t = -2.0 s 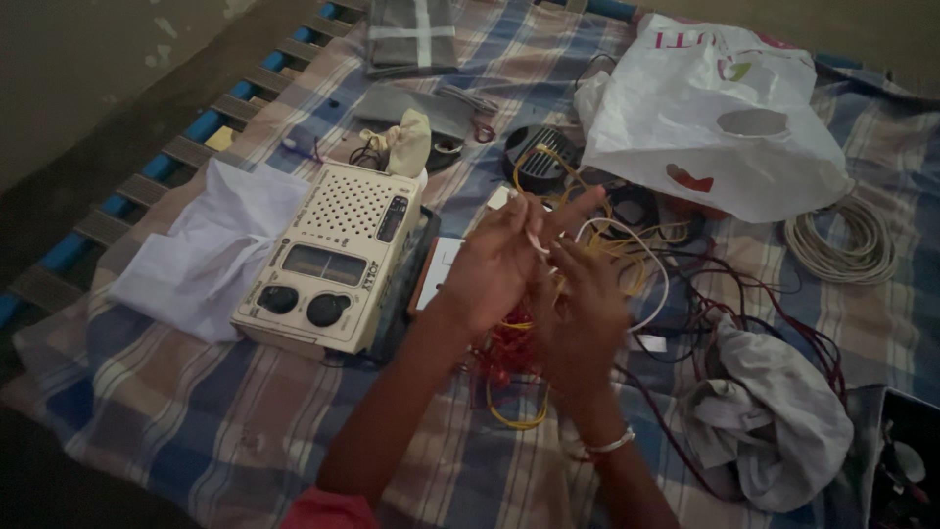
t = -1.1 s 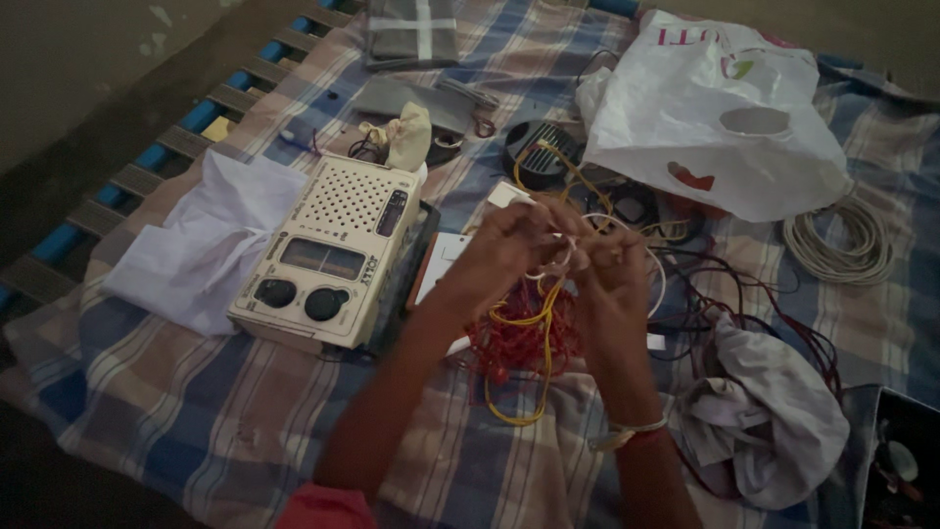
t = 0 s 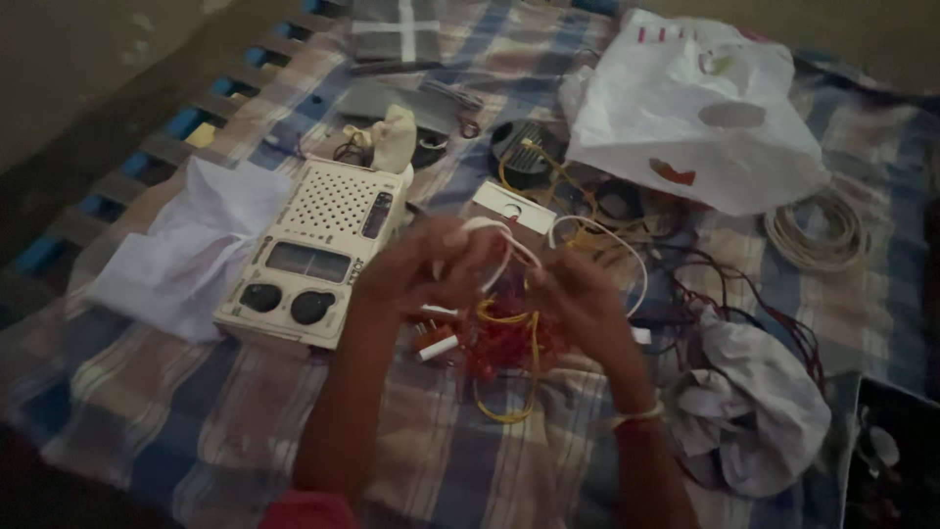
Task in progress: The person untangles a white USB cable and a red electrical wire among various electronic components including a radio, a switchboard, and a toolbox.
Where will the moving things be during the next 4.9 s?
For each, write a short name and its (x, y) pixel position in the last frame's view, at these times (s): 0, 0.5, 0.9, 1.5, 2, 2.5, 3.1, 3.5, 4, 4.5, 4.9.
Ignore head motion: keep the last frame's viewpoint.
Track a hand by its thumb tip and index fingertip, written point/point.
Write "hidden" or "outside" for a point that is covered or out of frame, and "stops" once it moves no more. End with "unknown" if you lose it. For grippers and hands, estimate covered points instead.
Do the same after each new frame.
white USB cable: (521, 250) (448, 216) (423, 208) (434, 214) (456, 211) (517, 244) (530, 241) (534, 245) (552, 244) (555, 256) (555, 263)
left hand: (453, 236)/(456, 271) (326, 146)/(344, 199) (319, 153)/(357, 195) (323, 161)/(354, 204) (346, 174)/(371, 214) (428, 207)/(441, 265) (490, 206)/(503, 183) (496, 226)/(515, 195) (517, 204)/(527, 203) (535, 267)/(553, 220) (536, 273)/(543, 247)
right hand: (534, 276)/(530, 267) (524, 282)/(521, 260) (454, 330)/(444, 304) (506, 284)/(509, 267) (469, 307)/(476, 282) (524, 275)/(534, 260) (540, 262)/(563, 244) (559, 251)/(579, 239) (587, 253)/(591, 227) (605, 247)/(591, 235) (596, 249)/(582, 240)

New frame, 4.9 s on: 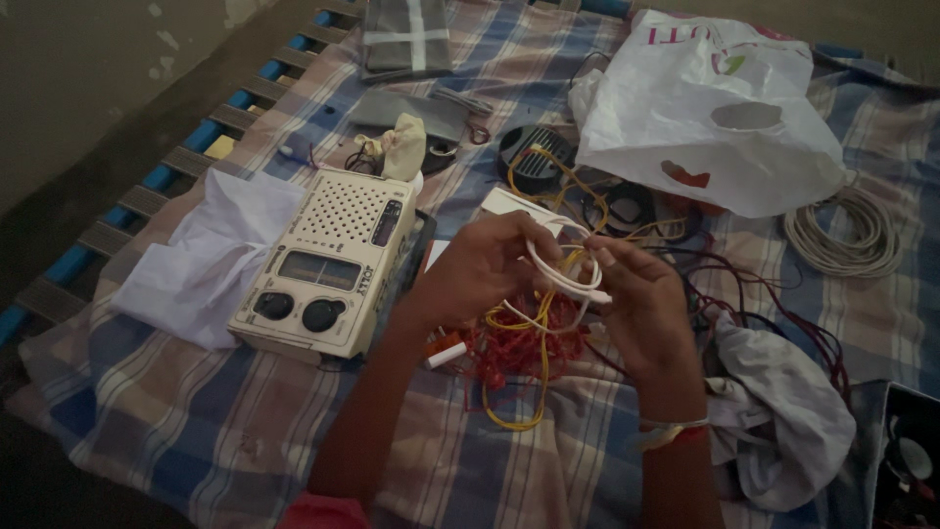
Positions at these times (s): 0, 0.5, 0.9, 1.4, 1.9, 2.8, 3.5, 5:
white USB cable: (566, 267) (556, 253) (535, 242) (532, 249) (527, 249) (531, 249) (527, 251) (501, 229)
left hand: (546, 277)/(553, 252) (546, 279)/(548, 241) (533, 260)/(532, 179) (533, 271)/(537, 185) (528, 243)/(522, 206) (514, 235)/(507, 207) (504, 218)/(516, 206) (423, 192)/(423, 168)
right hand: (607, 254)/(593, 244) (576, 289)/(584, 258) (552, 289)/(546, 265) (542, 288)/(548, 279) (524, 286)/(533, 252) (521, 275)/(534, 261) (511, 292)/(523, 279) (532, 279)/(529, 258)

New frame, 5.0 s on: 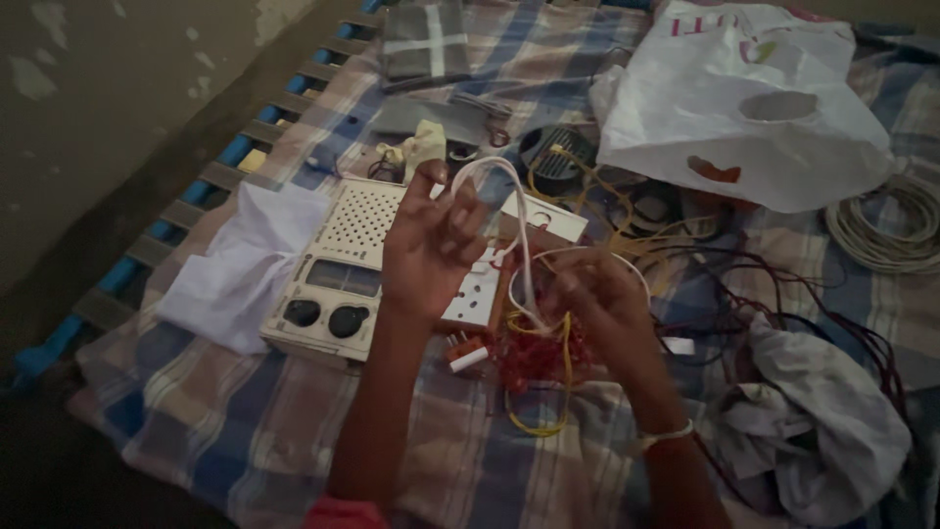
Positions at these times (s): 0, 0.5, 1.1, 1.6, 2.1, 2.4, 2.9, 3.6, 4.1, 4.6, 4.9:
white USB cable: (523, 235) (527, 238) (533, 236) (563, 243) (568, 244) (573, 242) (568, 244) (584, 244) (586, 246) (592, 243) (595, 246)
left hand: (443, 201)/(443, 177) (449, 210)/(450, 183) (441, 208)/(445, 184) (505, 241)/(507, 223) (519, 219)/(517, 223) (533, 223)/(542, 230) (526, 226)/(547, 229) (556, 250)/(560, 229) (559, 236)/(574, 210) (558, 234)/(553, 189) (569, 251)/(578, 233)
right hand: (556, 284)/(553, 263) (547, 281)/(541, 277) (552, 275)/(550, 273) (545, 279)/(534, 273) (580, 268)/(600, 253) (592, 260)/(584, 247) (574, 273)/(564, 264) (598, 270)/(597, 259) (607, 262)/(603, 249) (630, 256)/(621, 247) (633, 251)/(625, 241)

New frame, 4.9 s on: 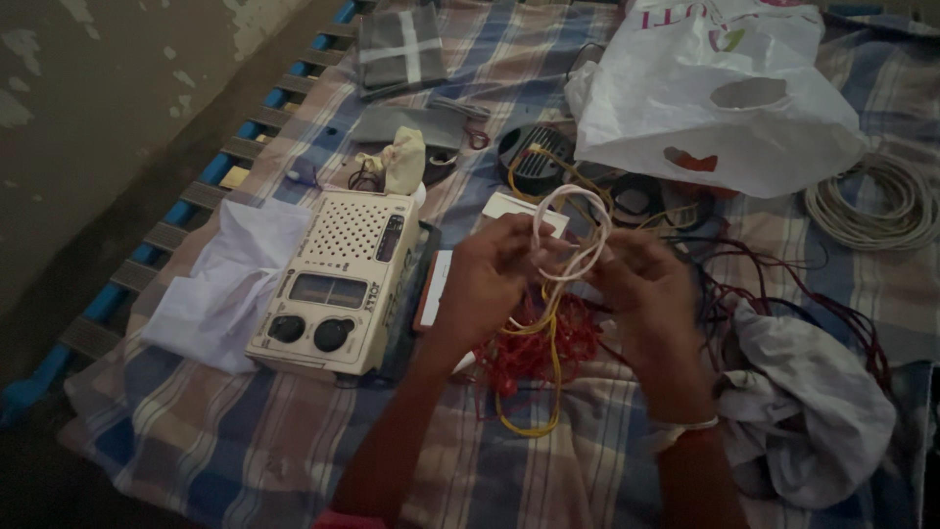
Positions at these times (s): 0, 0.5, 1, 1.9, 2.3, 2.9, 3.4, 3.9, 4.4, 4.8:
white USB cable: (570, 244) (569, 247) (582, 252) (573, 257) (540, 243) (515, 229) (504, 206) (535, 218) (532, 241) (540, 220)
left hand: (544, 251)/(551, 231) (552, 251)/(548, 238) (578, 271)/(572, 249) (538, 243)/(533, 230) (473, 208)/(462, 198) (435, 191)/(427, 183) (420, 193)/(411, 179) (450, 202)/(444, 184) (433, 187)/(427, 176) (443, 191)/(436, 175)
right hand: (608, 246)/(601, 236) (606, 257)/(612, 255) (598, 266)/(607, 259) (621, 262)/(597, 242) (620, 276)/(603, 267) (648, 274)/(644, 245) (686, 266)/(686, 266) (771, 254)/(788, 254) (762, 284)/(756, 291) (794, 260)/(787, 237)

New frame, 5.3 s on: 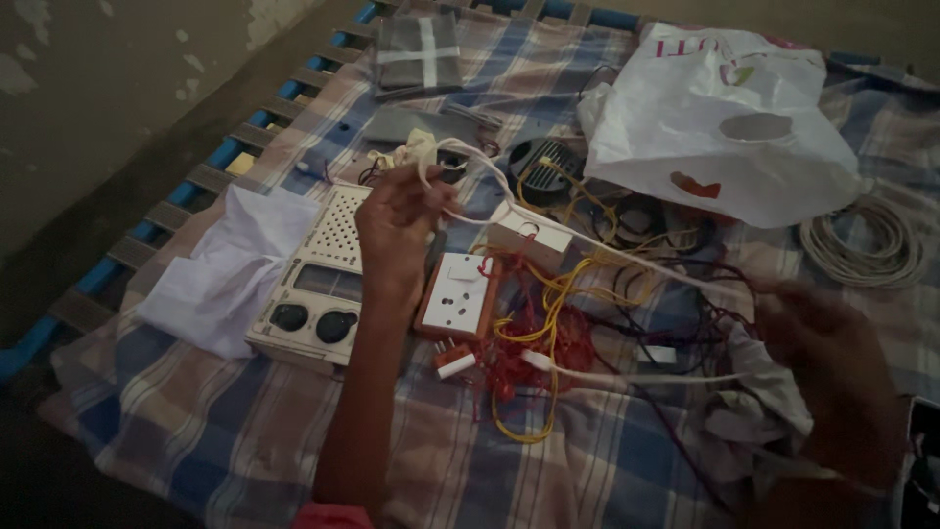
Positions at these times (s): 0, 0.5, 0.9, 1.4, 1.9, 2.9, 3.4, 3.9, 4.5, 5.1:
white USB cable: (551, 223) (572, 219) (571, 247) (584, 253) (595, 253) (613, 262) (601, 263) (515, 233) (514, 226) (533, 226)
left hand: (442, 189)/(437, 170) (504, 224)/(500, 200) (531, 247)/(530, 228) (559, 253)/(558, 232) (580, 260)/(575, 248) (579, 295)/(590, 270) (554, 278)/(554, 268) (454, 192)/(448, 184) (451, 192)/(444, 185) (479, 199)/(472, 188)
right hand: (746, 303)/(737, 294) (615, 258)/(625, 243) (587, 259)/(593, 253) (609, 257)/(616, 240) (631, 258)/(628, 250) (627, 259)/(608, 254) (577, 280)/(576, 258) (597, 284)/(586, 251) (627, 261)/(626, 235) (632, 303)/(617, 276)

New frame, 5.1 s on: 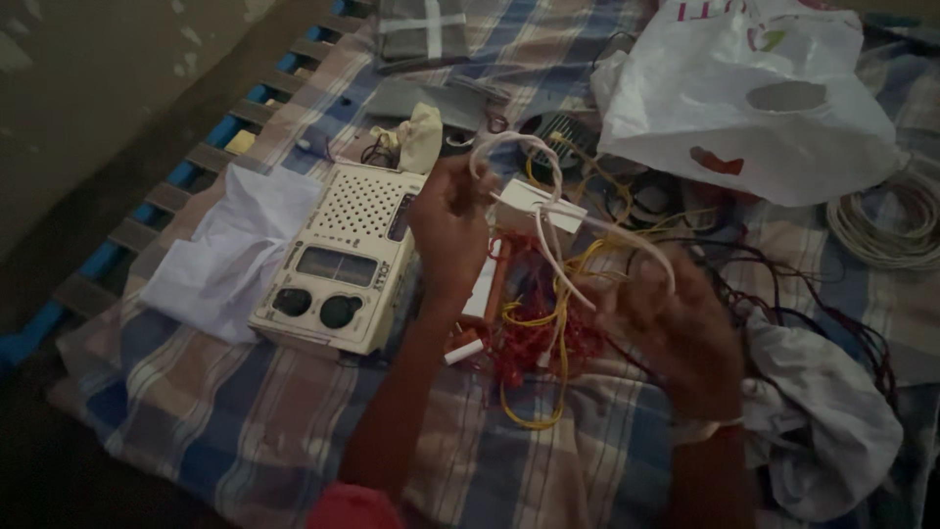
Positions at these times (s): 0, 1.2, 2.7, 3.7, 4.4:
white USB cable: (546, 209) (569, 215) (588, 219) (629, 229) (615, 236)
left hand: (490, 179)/(483, 167) (550, 211)/(546, 194) (558, 228)/(549, 207) (589, 244)/(584, 229) (585, 239)/(578, 233)
right hand: (651, 294)/(636, 264) (567, 262)/(590, 237) (589, 268)/(602, 259) (619, 243)/(646, 227) (622, 238)/(679, 239)

